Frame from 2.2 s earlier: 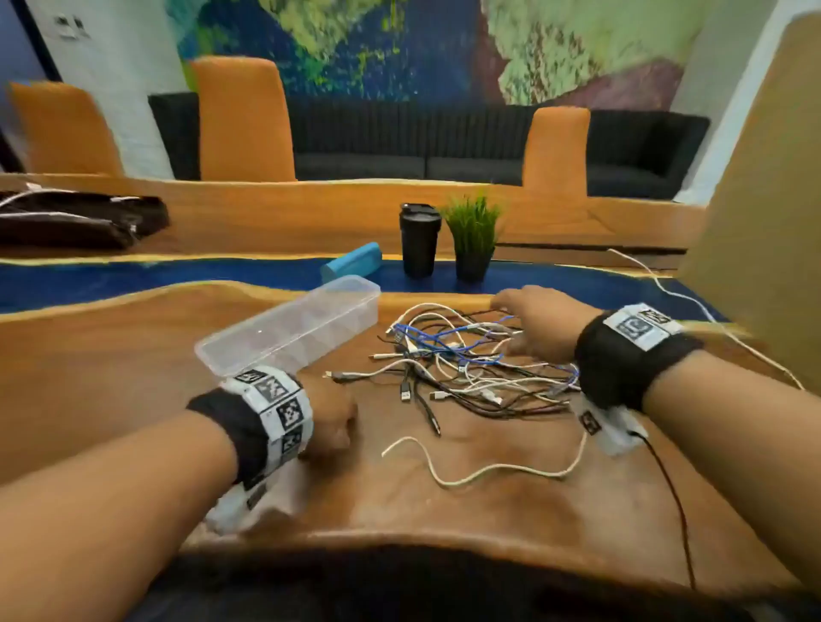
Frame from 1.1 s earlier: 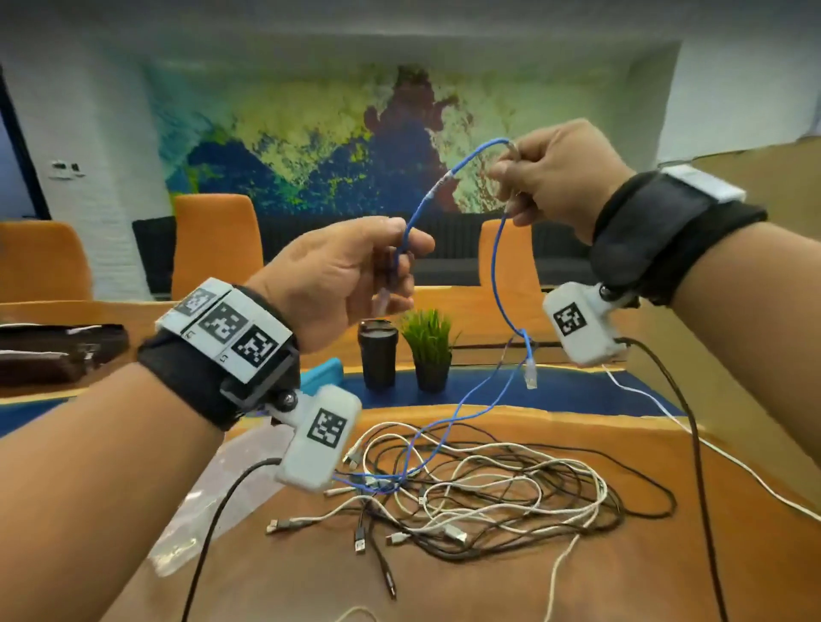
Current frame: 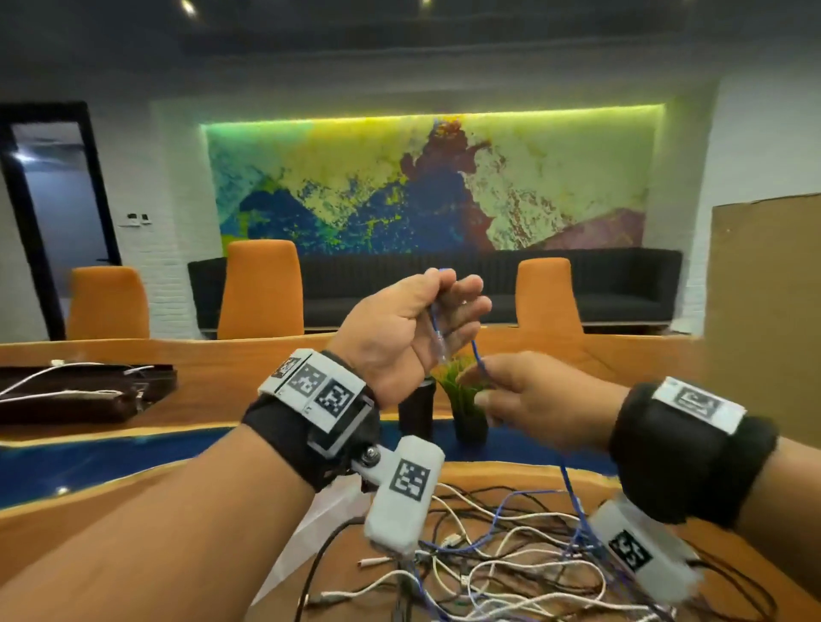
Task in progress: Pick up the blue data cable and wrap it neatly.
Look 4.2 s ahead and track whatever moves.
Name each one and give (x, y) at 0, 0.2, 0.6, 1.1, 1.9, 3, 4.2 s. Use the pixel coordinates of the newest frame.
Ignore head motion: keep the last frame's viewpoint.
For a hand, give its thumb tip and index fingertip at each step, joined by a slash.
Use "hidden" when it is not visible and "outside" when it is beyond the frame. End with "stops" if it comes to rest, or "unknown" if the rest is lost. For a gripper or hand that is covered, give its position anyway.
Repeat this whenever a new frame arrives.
blue data cable: (477, 357) (468, 372) (492, 346) (469, 335) (460, 300) (447, 274) (450, 310)
left hand: (435, 274)/(457, 278) (475, 294)/(484, 304) (466, 351)/(464, 365) (468, 262)/(483, 281) (456, 234)/(475, 252) (441, 225)/(461, 235) (444, 308)/(441, 337)
right hand: (471, 395)/(460, 394) (485, 435)/(472, 405) (518, 331)/(515, 342) (473, 383)/(459, 385) (458, 365)/(457, 360) (461, 342)/(452, 327) (478, 302)/(484, 316)

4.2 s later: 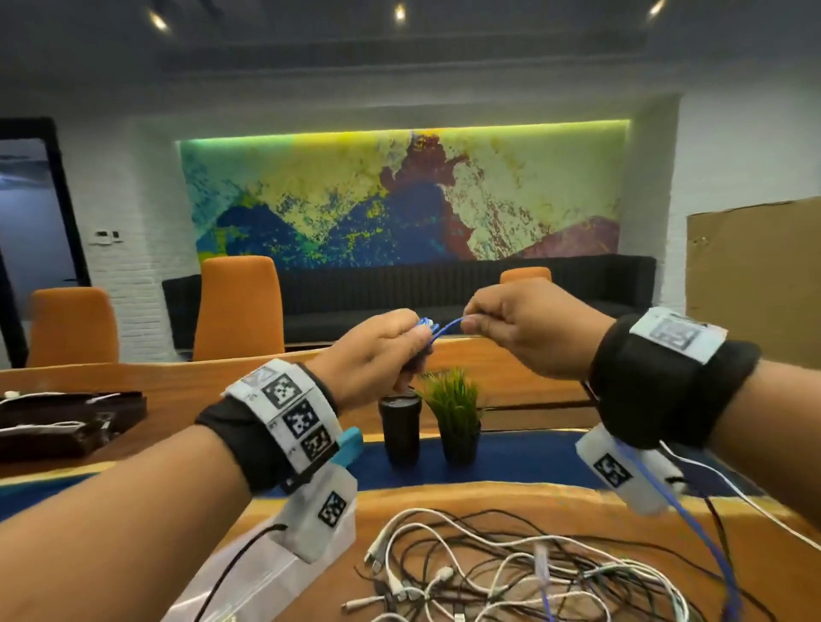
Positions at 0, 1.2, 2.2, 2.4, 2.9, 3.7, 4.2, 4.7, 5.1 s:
blue data cable: (434, 330) (439, 335) (418, 289) (435, 297) (481, 351) (413, 322) (435, 401) (445, 393) (446, 364)
left hand: (427, 328)/(425, 359) (438, 341)/(420, 372) (401, 315)/(399, 344) (437, 323)/(443, 352) (495, 318)/(509, 331) (418, 322)/(398, 339) (441, 368)/(430, 379) (445, 333)/(442, 362) (442, 311)/(448, 347)
right hand: (463, 320)/(470, 335) (462, 317)/(469, 325) (457, 328)/(448, 316) (472, 308)/(467, 299) (472, 270)/(472, 278) (427, 306)/(435, 294) (508, 329)/(507, 343) (444, 352)/(430, 341) (452, 333)/(444, 337)

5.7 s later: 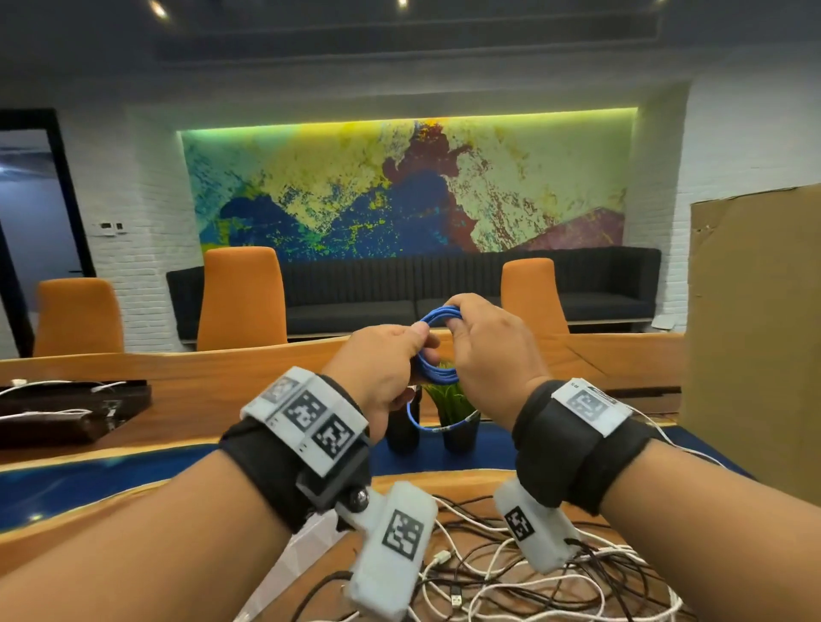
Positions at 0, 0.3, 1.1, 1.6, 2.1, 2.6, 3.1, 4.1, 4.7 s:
blue data cable: (440, 353) (392, 324) (435, 321) (451, 308) (364, 304) (412, 309) (420, 303) (459, 295) (455, 301)
left hand: (421, 324)/(443, 343) (368, 296)/(383, 320) (408, 296)/(423, 320) (429, 284)/(439, 305) (342, 285)/(344, 310) (383, 297)/(401, 309) (388, 289)/(409, 300) (430, 278)/(448, 291) (428, 286)/(445, 295)
right hand: (451, 314)/(443, 311) (474, 312)/(464, 313) (491, 303)/(474, 295) (438, 339)/(434, 327) (553, 290)/(546, 306) (468, 381)/(470, 391) (499, 306)/(487, 302) (447, 336)/(423, 311) (424, 354)/(417, 327)

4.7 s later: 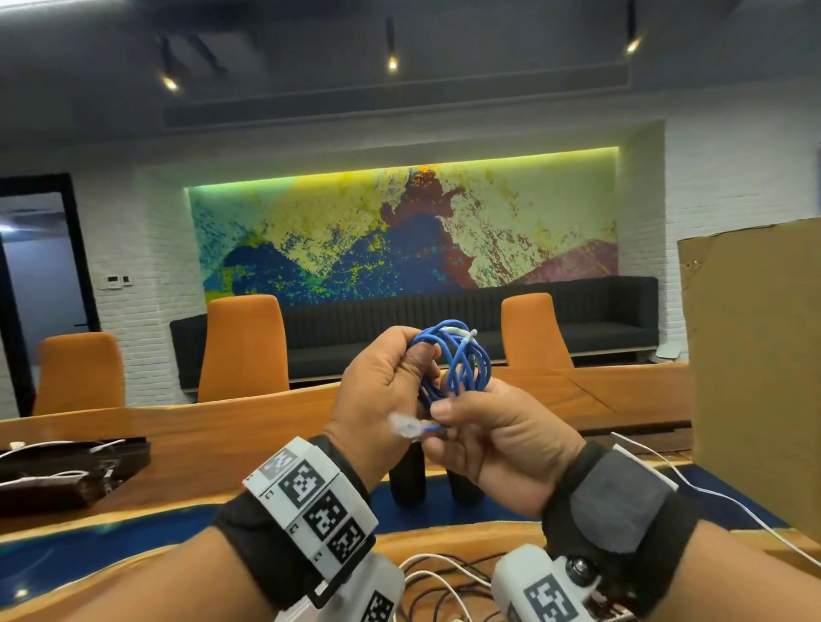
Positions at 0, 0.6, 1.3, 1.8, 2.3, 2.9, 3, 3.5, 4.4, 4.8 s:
blue data cable: (452, 359) (401, 342) (439, 411) (440, 414) (443, 420) (456, 410) (456, 411) (447, 389) (444, 437) (445, 446)
left hand: (424, 344)/(441, 353) (375, 319)/(396, 333) (423, 375)/(435, 398) (430, 375)/(440, 403) (447, 414)/(426, 418) (450, 378)/(449, 391) (452, 379)/(447, 393) (443, 358)/(439, 374) (440, 410)/(454, 398) (442, 445)/(442, 418)
right hand: (423, 415)/(415, 389) (444, 504)/(427, 523) (468, 419)/(445, 413) (452, 408)/(450, 404) (463, 398)/(445, 413) (467, 375)/(450, 378) (465, 380)/(445, 385) (451, 404)/(452, 379) (451, 405)/(451, 407) (438, 416)/(440, 409)

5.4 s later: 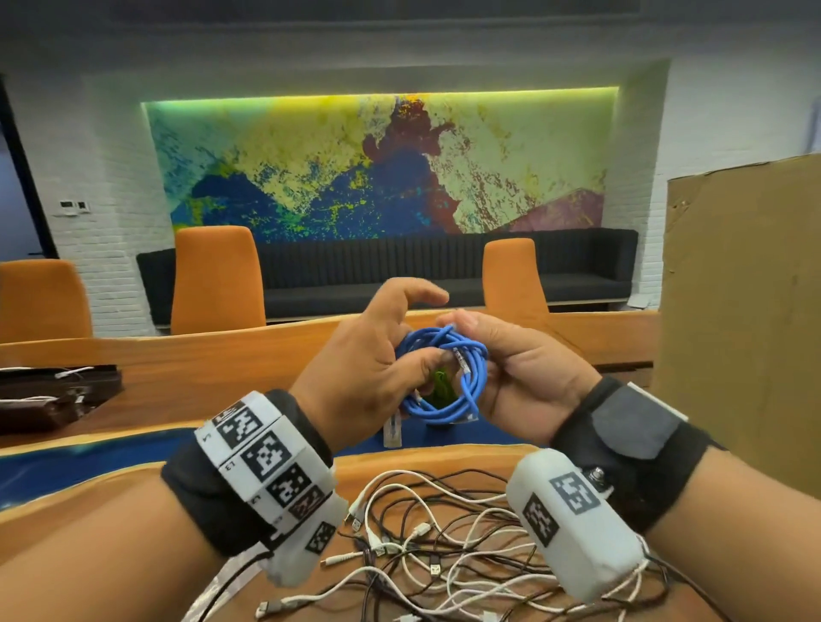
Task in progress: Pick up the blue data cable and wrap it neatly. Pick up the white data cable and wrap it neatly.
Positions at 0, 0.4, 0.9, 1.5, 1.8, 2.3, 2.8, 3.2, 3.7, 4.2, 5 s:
blue data cable: (443, 375) (447, 358) (515, 403) (595, 485) (558, 484) (579, 496) stops
white data cable: (564, 583) (564, 583) (564, 583) (564, 583) (564, 583) (564, 583) (522, 606) (462, 559) (451, 391) (462, 314) (349, 352)
left hand: (446, 350)/(448, 310) (454, 342)/(459, 326) (530, 386)/(519, 384) (519, 586)/(511, 500) outside/(481, 528) (408, 533)/(410, 532) (429, 538)/(418, 533) (417, 484)/(419, 484) (412, 411)/(416, 387) (357, 355)/(369, 371) (365, 351)/(377, 351)
right hand: (453, 313)/(426, 323) (470, 307)/(435, 329) (521, 389)/(517, 383) (607, 465)/(613, 467) (576, 480)/(574, 486) (599, 457)/(607, 459) (536, 529)/(540, 519) (505, 516)/(507, 516) (489, 346)/(490, 351) (581, 245)/(599, 257) (439, 364)/(424, 356)

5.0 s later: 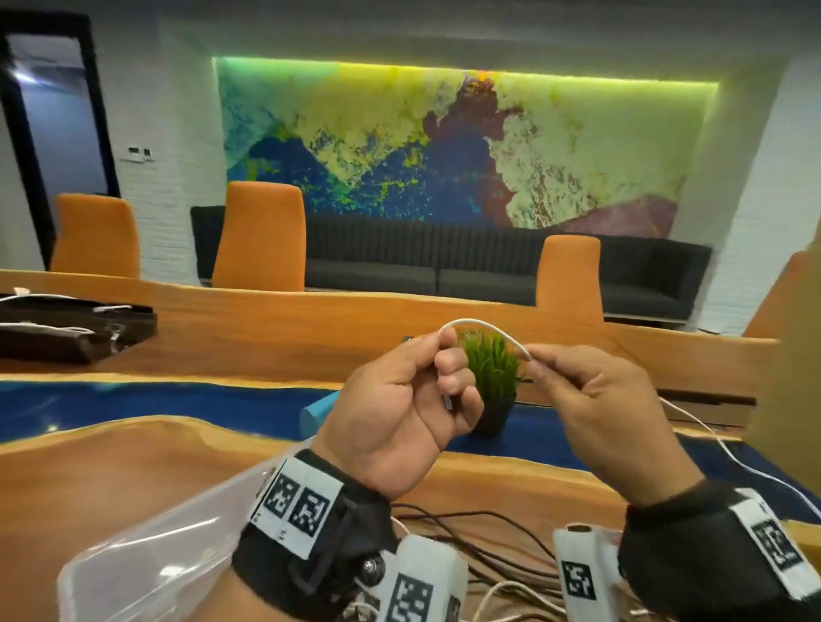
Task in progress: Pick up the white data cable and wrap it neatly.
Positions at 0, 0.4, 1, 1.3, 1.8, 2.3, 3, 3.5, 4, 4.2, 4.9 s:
white data cable: (485, 324) (489, 393) (513, 389) (481, 380) (476, 365) (517, 417) (443, 360) (499, 409) (520, 416) (478, 380) (385, 344)
left hand: (439, 331)/(457, 334) (494, 395)/(515, 405) (504, 399)/(533, 423) (486, 393)/(506, 408) (484, 374)/(525, 394) (511, 409)/(526, 441) (430, 348)/(464, 365) (489, 390)/(504, 416) (505, 403)/(509, 418) (455, 365)/(455, 376) (361, 329)/(364, 334)
right hand: (531, 364)/(510, 350) (497, 454)/(492, 448) (561, 369)/(539, 360) (489, 453)/(491, 460) (503, 427)/(485, 446) (538, 388)/(515, 385) (491, 443)/(472, 443) (524, 394)/(497, 384) (527, 402)/(506, 392) (555, 392)/(539, 382) (556, 403)/(539, 405)

